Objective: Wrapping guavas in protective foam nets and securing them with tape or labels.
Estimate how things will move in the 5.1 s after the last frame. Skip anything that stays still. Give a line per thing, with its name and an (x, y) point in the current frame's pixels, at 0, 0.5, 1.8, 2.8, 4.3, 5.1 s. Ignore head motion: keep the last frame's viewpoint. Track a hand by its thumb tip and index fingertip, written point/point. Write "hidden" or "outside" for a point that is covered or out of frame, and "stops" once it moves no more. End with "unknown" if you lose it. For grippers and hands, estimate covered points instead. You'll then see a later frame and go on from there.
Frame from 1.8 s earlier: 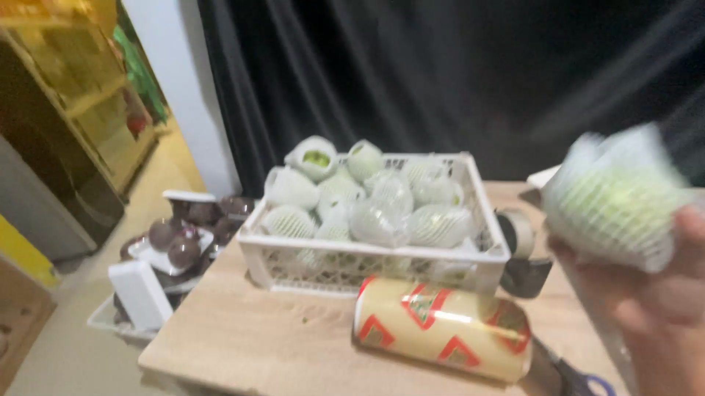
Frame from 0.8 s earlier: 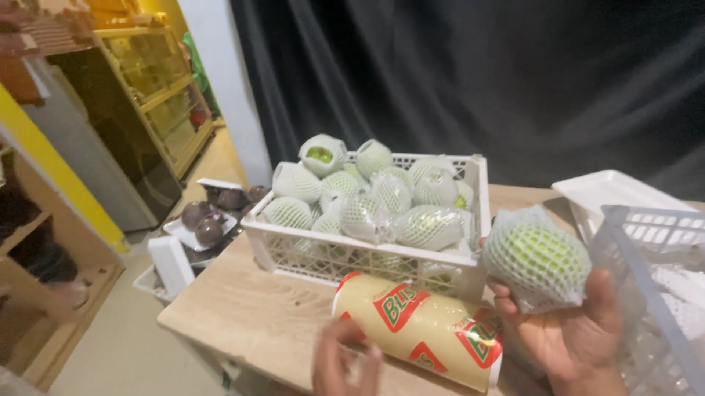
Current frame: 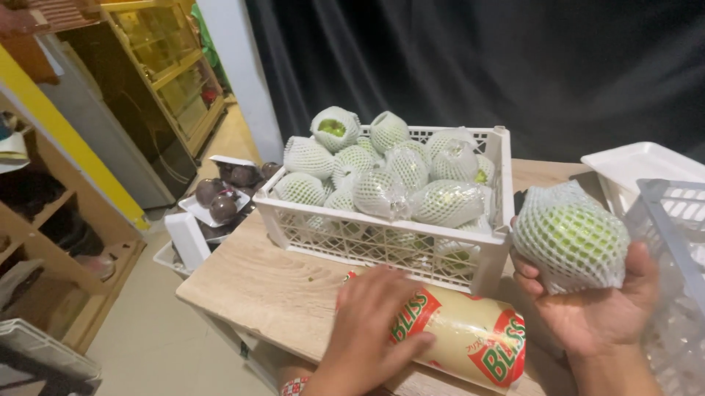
left hand: (434, 337)/(420, 289) (458, 328)/(452, 324) (444, 333)/(446, 332) (484, 333)/(473, 312) (502, 309)/(482, 313) (477, 326)/(465, 322)

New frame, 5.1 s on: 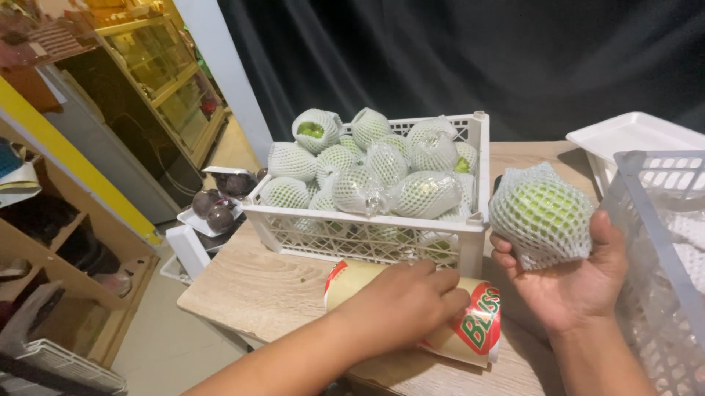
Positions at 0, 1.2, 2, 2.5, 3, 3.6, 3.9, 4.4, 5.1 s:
green guava in white foam net: (541, 216) (534, 221) (514, 225) (420, 251) (428, 232) (397, 247) (398, 244) (386, 277) (391, 274)
Bliss cling film roll: (413, 310) (417, 303) (413, 311) (413, 312) (414, 320) (414, 305) (411, 305) (399, 314) (399, 314)
left hand: (456, 308)/(444, 305) (418, 298)/(412, 298) (412, 322)/(420, 315) (403, 336)/(391, 330) (397, 286)/(396, 288) (402, 264)/(395, 283) (393, 258)/(390, 279) (399, 226)/(391, 235) (413, 230)/(409, 240)
right hand: (600, 217)/(533, 194) (587, 218)/(535, 199) (558, 233)/(512, 200) (427, 248)/(412, 224) (440, 239)/(428, 201) (406, 272)/(368, 235) (384, 264)/(368, 233) (435, 205)/(393, 236) (470, 220)/(472, 233)

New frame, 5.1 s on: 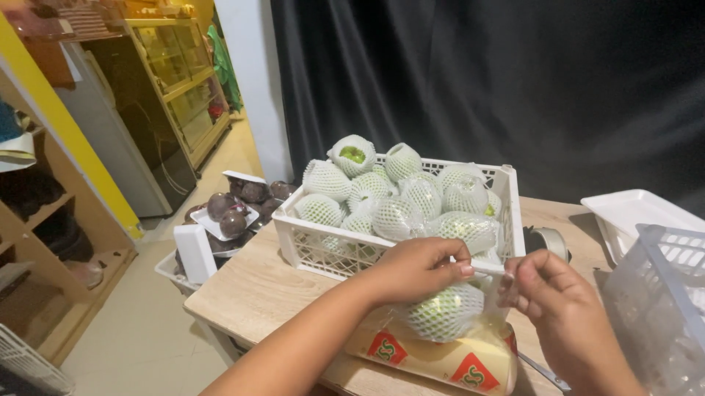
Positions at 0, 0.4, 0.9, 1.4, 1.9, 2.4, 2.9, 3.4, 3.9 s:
green guava in white foam net: (443, 309) (440, 317) (431, 314) (410, 320) (413, 299) (445, 315) (441, 335) (438, 324) (439, 302)
Bliss cling film roll: (432, 350) (432, 350) (432, 350) (432, 350) (432, 350) (434, 336) (437, 351) (443, 350) (451, 357)
left hand: (472, 269)/(462, 278) (473, 279)/(467, 286) (460, 268)/(455, 279) (444, 291)/(458, 276) (397, 364)/(382, 361) (460, 395)/(441, 343) (450, 363)/(442, 353) (429, 358)/(433, 385) (441, 366)/(440, 387)
right hand: (521, 268)/(522, 280) (555, 233)/(559, 249) (539, 256)/(555, 236) (404, 365)/(391, 318) (420, 340)/(405, 295) (442, 302)/(423, 286) (430, 301)/(412, 303) (454, 378)/(428, 294) (439, 293)/(422, 290)

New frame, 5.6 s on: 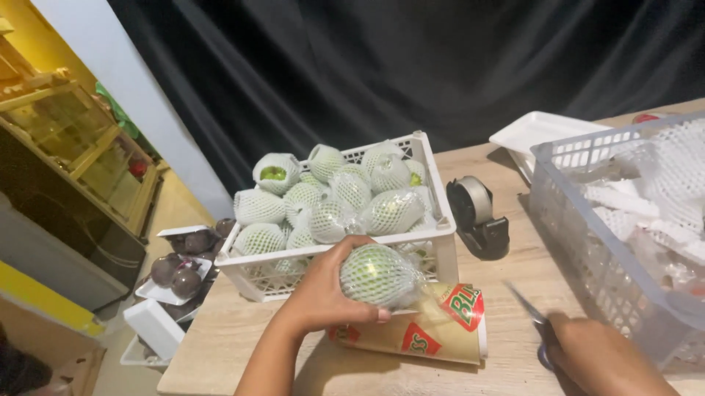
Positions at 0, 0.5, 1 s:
blue-handled scissors: (545, 329) (548, 342) (479, 335)
right hand: (551, 339)/(562, 347) (573, 376)/(560, 346) (509, 368)/(482, 324)

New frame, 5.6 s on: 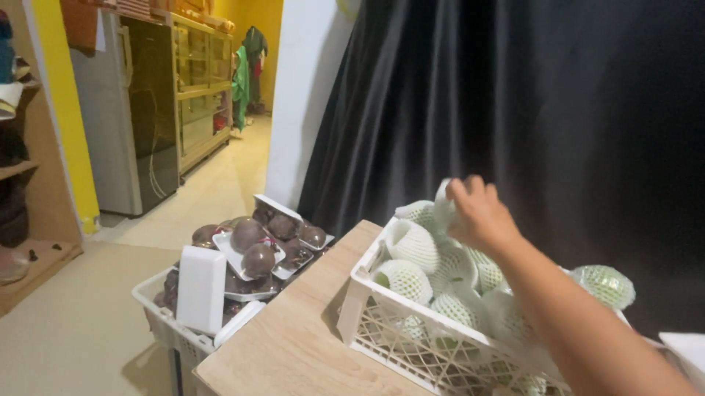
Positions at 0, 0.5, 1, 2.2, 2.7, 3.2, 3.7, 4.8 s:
large green guava in white foam net: (451, 206) (599, 304) outside outside outside outside outside outside

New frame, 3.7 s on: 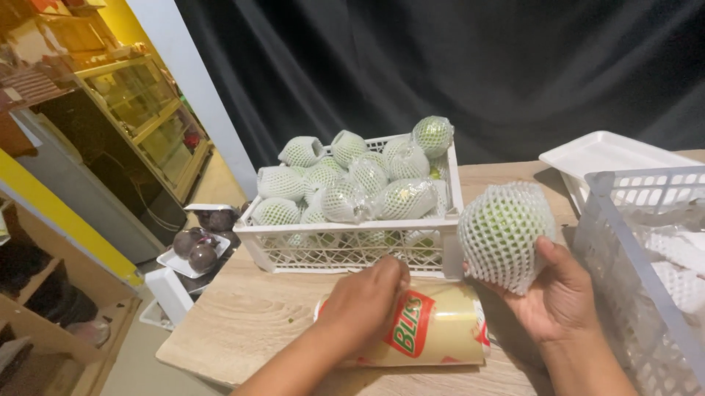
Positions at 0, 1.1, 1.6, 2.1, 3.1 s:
Bliss cling film roll: (402, 326) (400, 350) (400, 371) stops
large green guava in white foam net: (506, 236) (397, 249) (368, 271) (404, 328) (389, 334)
left hand: (402, 293)/(399, 284) (397, 296)/(397, 291) (396, 320)/(402, 312) (391, 258)/(397, 252) (398, 260)/(406, 264)
right hand: (538, 243)/(514, 209) (410, 257)/(403, 232) (405, 277)/(393, 263) (434, 251)/(422, 270) (420, 316)/(422, 319)

